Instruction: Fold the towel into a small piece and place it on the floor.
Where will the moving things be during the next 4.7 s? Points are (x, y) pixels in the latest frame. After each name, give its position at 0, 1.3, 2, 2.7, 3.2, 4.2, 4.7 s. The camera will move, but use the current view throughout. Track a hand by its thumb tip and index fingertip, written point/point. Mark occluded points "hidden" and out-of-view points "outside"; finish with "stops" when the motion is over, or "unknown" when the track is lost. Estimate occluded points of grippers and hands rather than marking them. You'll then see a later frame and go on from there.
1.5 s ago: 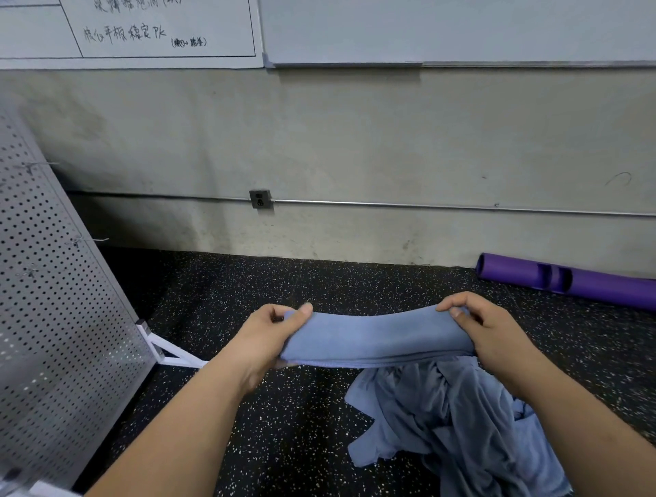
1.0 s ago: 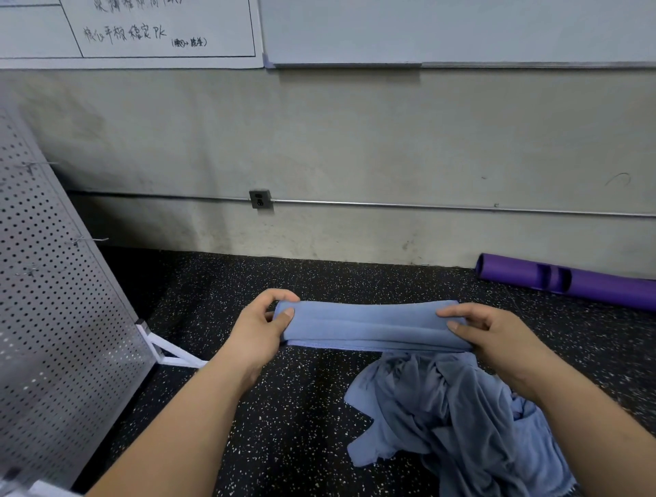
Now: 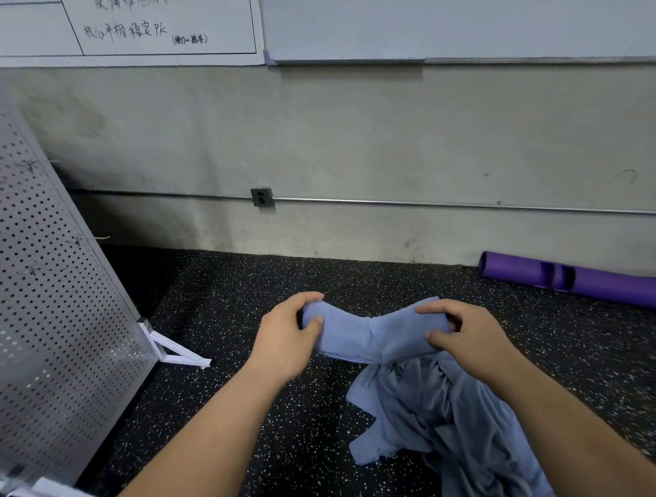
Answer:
blue towel: (377, 336) (375, 322) (289, 370) (194, 417) (173, 485) outside (161, 496)
left hand: (316, 317)/(321, 294) (341, 327)/(349, 309) (268, 313)/(268, 339) (176, 417)/(169, 407) outside/(146, 476) (163, 495)/(154, 460) (269, 384)/(268, 345)
right hand: (431, 338)/(417, 312) (398, 295)/(387, 294) (297, 322)/(294, 340) (188, 405)/(199, 395) (175, 486)/(183, 454) (197, 474)/(209, 441) (315, 405)/(322, 377)

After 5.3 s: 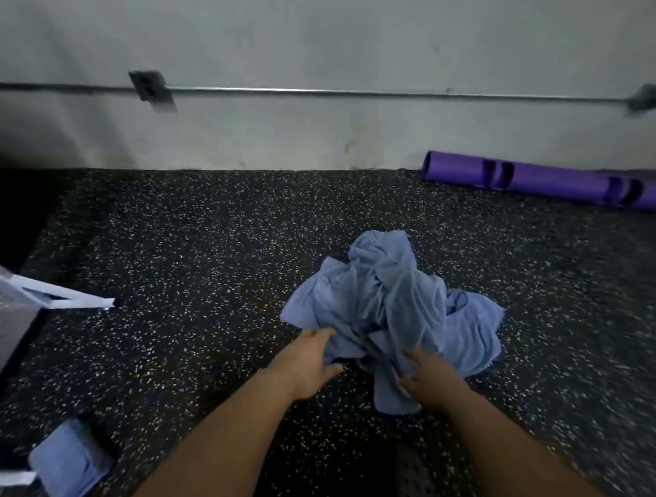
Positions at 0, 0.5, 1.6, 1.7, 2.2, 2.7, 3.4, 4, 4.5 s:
blue towel with Yoga Fitness logo: (402, 307) (410, 317) (370, 304) (351, 311) (272, 384) (258, 327) (319, 299) (321, 287) (325, 288)
left hand: (340, 366)/(332, 329) (356, 352)/(352, 325) (328, 293)/(322, 230) (310, 298)/(308, 253) (253, 277)/(236, 293) (268, 221)/(269, 233) (287, 223)/(293, 230) (225, 232)/(236, 234) (191, 261)/(196, 263)
right hand: (398, 375)/(403, 352) (413, 361)/(422, 339) (410, 230)/(401, 206) (386, 234)/(375, 210) (294, 274)/(284, 251) (279, 252)/(272, 247) (351, 191)/(343, 190) (376, 198)/(369, 201) (408, 200)/(402, 201)

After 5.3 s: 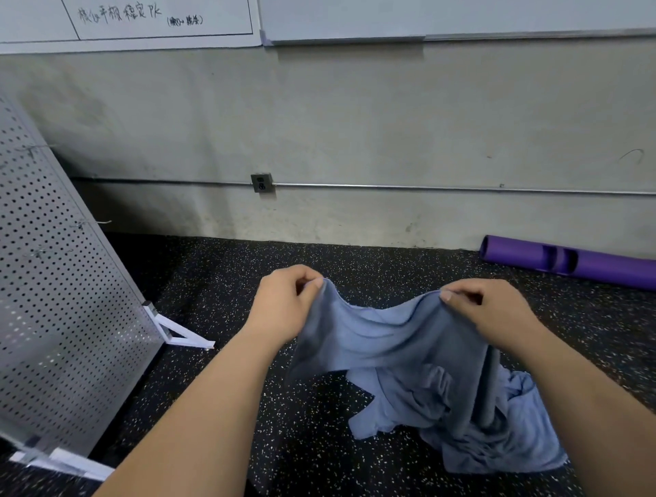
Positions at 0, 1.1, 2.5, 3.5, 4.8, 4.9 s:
blue towel with Yoga Fitness logo: (405, 336) (401, 348) (389, 364) (395, 362) (378, 364) (378, 361)
left hand: (318, 281)/(322, 286) (340, 290)/(343, 293) (388, 312)/(390, 306) (369, 302)/(368, 308) (383, 307)/(378, 296) (382, 308)/(381, 298)
right hand: (441, 295)/(440, 298) (431, 299)/(433, 301) (394, 308)/(393, 308) (417, 305)/(417, 307) (399, 300)/(395, 301) (400, 298)/(394, 300)

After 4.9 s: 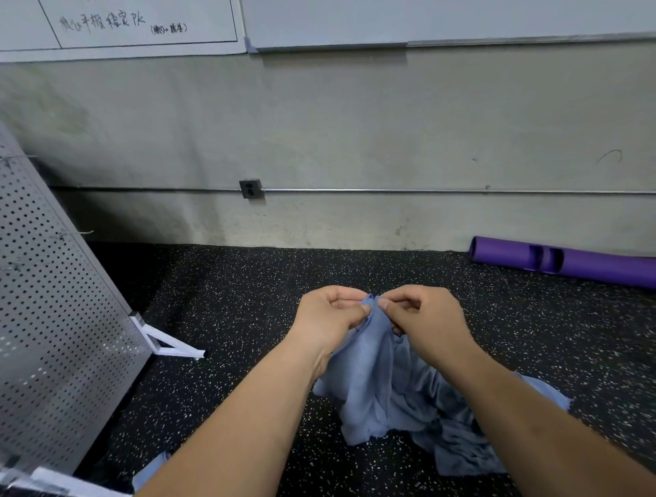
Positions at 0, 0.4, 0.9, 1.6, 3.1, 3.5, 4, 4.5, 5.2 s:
blue towel with Yoga Fitness logo: (364, 367) (369, 373) (359, 367) (382, 369) (345, 344) (360, 345) (378, 343) (395, 337) (391, 319)
left hand: (367, 312)/(366, 303) (367, 299)/(359, 295) (365, 307)/(368, 292) (354, 296)/(359, 296) (263, 280)/(264, 278) (269, 298)/(274, 291) (274, 286)/(277, 293) (288, 284)/(290, 282) (281, 277)/(285, 275)
right hand: (384, 303)/(378, 305) (384, 310)/(365, 305) (379, 313)/(378, 292) (378, 327)/(382, 316) (436, 319)/(453, 339) (464, 305)/(463, 304) (484, 304)/(486, 287) (506, 283)/(511, 283) (495, 277)/(499, 275)

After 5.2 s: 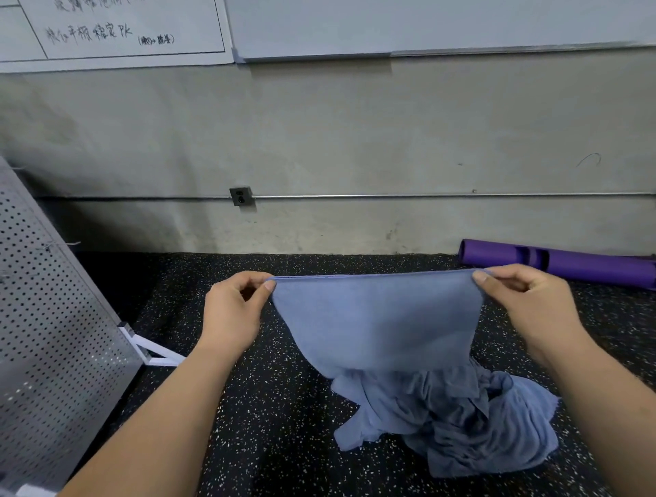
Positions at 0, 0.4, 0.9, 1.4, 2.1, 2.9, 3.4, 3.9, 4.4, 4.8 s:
blue towel with Yoga Fitness logo: (377, 323) (360, 328) (367, 330) (368, 332) (370, 348) (366, 379) (358, 375) (384, 350) (384, 358) (361, 353)
left hand: (269, 284)/(272, 282) (261, 283)/(264, 281) (259, 283)/(264, 282) (269, 293)/(270, 305) (339, 312)/(341, 315) (351, 323)/(357, 328) (337, 326)/(359, 319) (346, 336)/(347, 324) (333, 325)/(327, 324) (321, 310)/(319, 311)
right hand: (476, 279)/(480, 277) (468, 290)/(467, 284) (467, 282)/(472, 277) (458, 282)/(456, 285) (394, 304)/(392, 298) (360, 323)/(360, 317) (365, 320)/(365, 312) (406, 291)/(398, 285) (418, 289)/(408, 280) (417, 313)/(406, 308)

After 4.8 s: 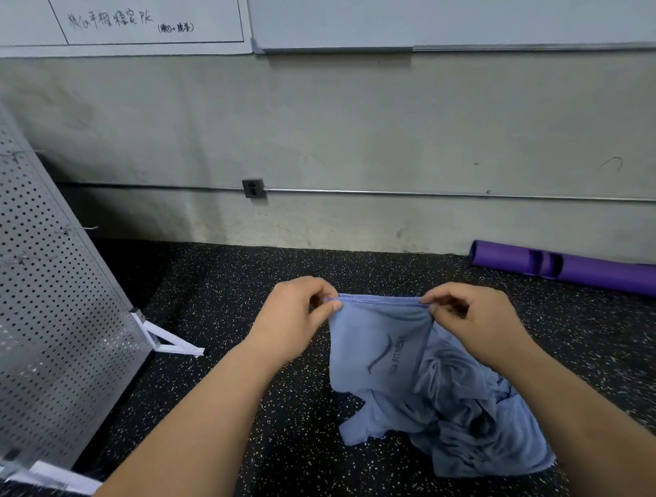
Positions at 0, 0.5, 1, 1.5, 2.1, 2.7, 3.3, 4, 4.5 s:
blue towel with Yoga Fitness logo: (377, 348) (375, 361) (380, 344) (373, 358) (378, 371) (379, 342) (386, 398) (363, 360) (354, 320)
left hand: (338, 304)/(335, 305) (332, 305)/(330, 306) (332, 306)/(330, 305) (328, 301)/(332, 300) (333, 314)/(334, 314) (320, 303)/(324, 296) (384, 341)/(380, 328) (341, 295)/(342, 289) (284, 268)/(285, 269)
right hand: (435, 311)/(424, 306) (427, 314)/(420, 297) (422, 310)/(420, 307) (426, 300)/(422, 297) (425, 316)/(423, 317) (414, 308)/(412, 297) (386, 336)/(392, 319) (391, 365)/(403, 357) (428, 323)/(429, 309)

